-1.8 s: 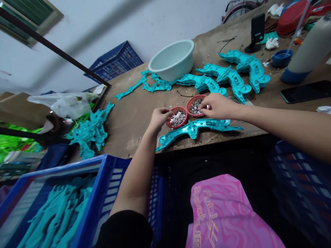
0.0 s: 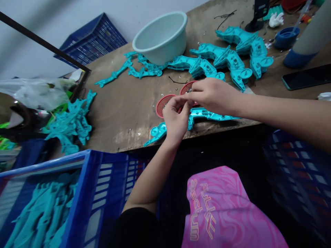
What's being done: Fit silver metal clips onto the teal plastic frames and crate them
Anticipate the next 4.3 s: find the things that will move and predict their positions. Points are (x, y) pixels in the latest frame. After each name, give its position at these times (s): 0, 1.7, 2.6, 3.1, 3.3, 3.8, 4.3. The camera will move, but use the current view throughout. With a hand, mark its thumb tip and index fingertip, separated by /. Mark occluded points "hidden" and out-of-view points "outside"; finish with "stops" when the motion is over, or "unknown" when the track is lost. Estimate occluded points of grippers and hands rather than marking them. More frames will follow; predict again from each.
small screwdriver: hidden (208, 105) (203, 107) (202, 107) (202, 101) hidden hidden
left hand: (192, 98)/(190, 98) (201, 121)/(200, 112) (198, 121)/(199, 105) (198, 120)/(200, 106) (197, 121)/(202, 106) (198, 121)/(201, 111) (198, 120)/(199, 110)
right hand: (194, 99)/(184, 100) (215, 102)/(214, 101) (209, 109)/(208, 110) (211, 112)/(210, 111) (211, 104)/(210, 103) (201, 102)/(194, 99) (201, 103)/(198, 104)

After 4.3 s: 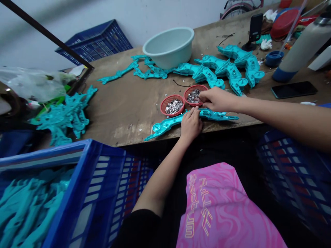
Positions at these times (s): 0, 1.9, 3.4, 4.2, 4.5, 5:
teal plastic frame: (151, 72) (122, 74) (182, 114) (185, 115) (188, 115) (190, 116)
left hand: (199, 119)/(201, 110) (126, 95)/(105, 92) (198, 130)/(197, 118) (202, 123)/(202, 109) stops
right hand: (204, 102)/(201, 103) (208, 79)/(206, 79) (195, 100)/(196, 101) (204, 99)/(204, 100) (206, 105)/(203, 107) (207, 107)/(204, 110)

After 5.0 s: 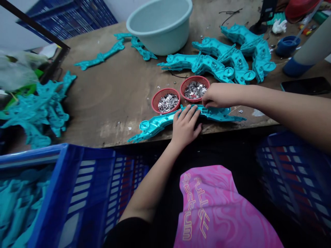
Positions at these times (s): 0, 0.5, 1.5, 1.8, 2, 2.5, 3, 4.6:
silver metal clip: hidden hidden hidden hidden hidden (167, 96) (184, 94) hidden
left hand: (199, 124)/(201, 110) (200, 124)/(200, 110) (198, 123)/(194, 103) (166, 100)/(166, 100) (167, 106)/(167, 104) (167, 100)/(168, 102) (186, 97)/(188, 98) (198, 118)/(203, 109)
right hand: (207, 106)/(203, 108) (201, 109)/(201, 111) (203, 106)/(201, 110) (202, 106)/(202, 109) (202, 107)/(200, 109) (201, 102)/(200, 105) (187, 95)/(182, 98) (205, 104)/(205, 105)

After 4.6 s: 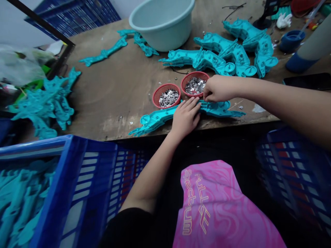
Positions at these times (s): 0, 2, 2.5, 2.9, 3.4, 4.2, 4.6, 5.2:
small screwdriver: hidden hidden (204, 94) (201, 98) (199, 98) (200, 100) (201, 97) (202, 97)
left hand: (198, 113)/(203, 104) (198, 114)/(205, 104) (198, 115)/(200, 99) (198, 115)/(202, 106) (198, 115)/(202, 100) (197, 115)/(200, 101) (197, 115)/(202, 103) (197, 114)/(200, 98)

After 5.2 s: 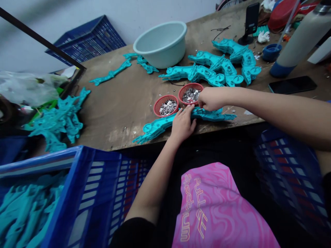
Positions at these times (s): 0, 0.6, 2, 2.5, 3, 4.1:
teal plastic frame: (184, 116) (184, 116) (183, 118) (183, 118) (183, 117) (186, 122)
left hand: (194, 119)/(195, 105) (194, 120)/(196, 108) (192, 118)/(198, 109) (193, 117)/(198, 109) (194, 118)/(197, 111) (160, 136)/(160, 128)
right hand: (206, 107)/(202, 111) (206, 107)/(204, 110) (196, 98)/(189, 96) (198, 102)/(196, 103) (207, 95)/(203, 98) (190, 124)/(177, 129)

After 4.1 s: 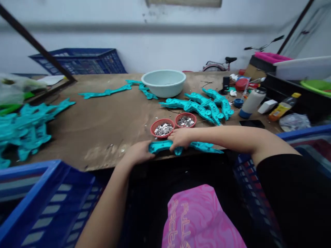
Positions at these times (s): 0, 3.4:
left hand: (152, 156)/(152, 149) (218, 169)/(213, 166)
right hand: (183, 147)/(170, 150) (231, 96)/(232, 88)

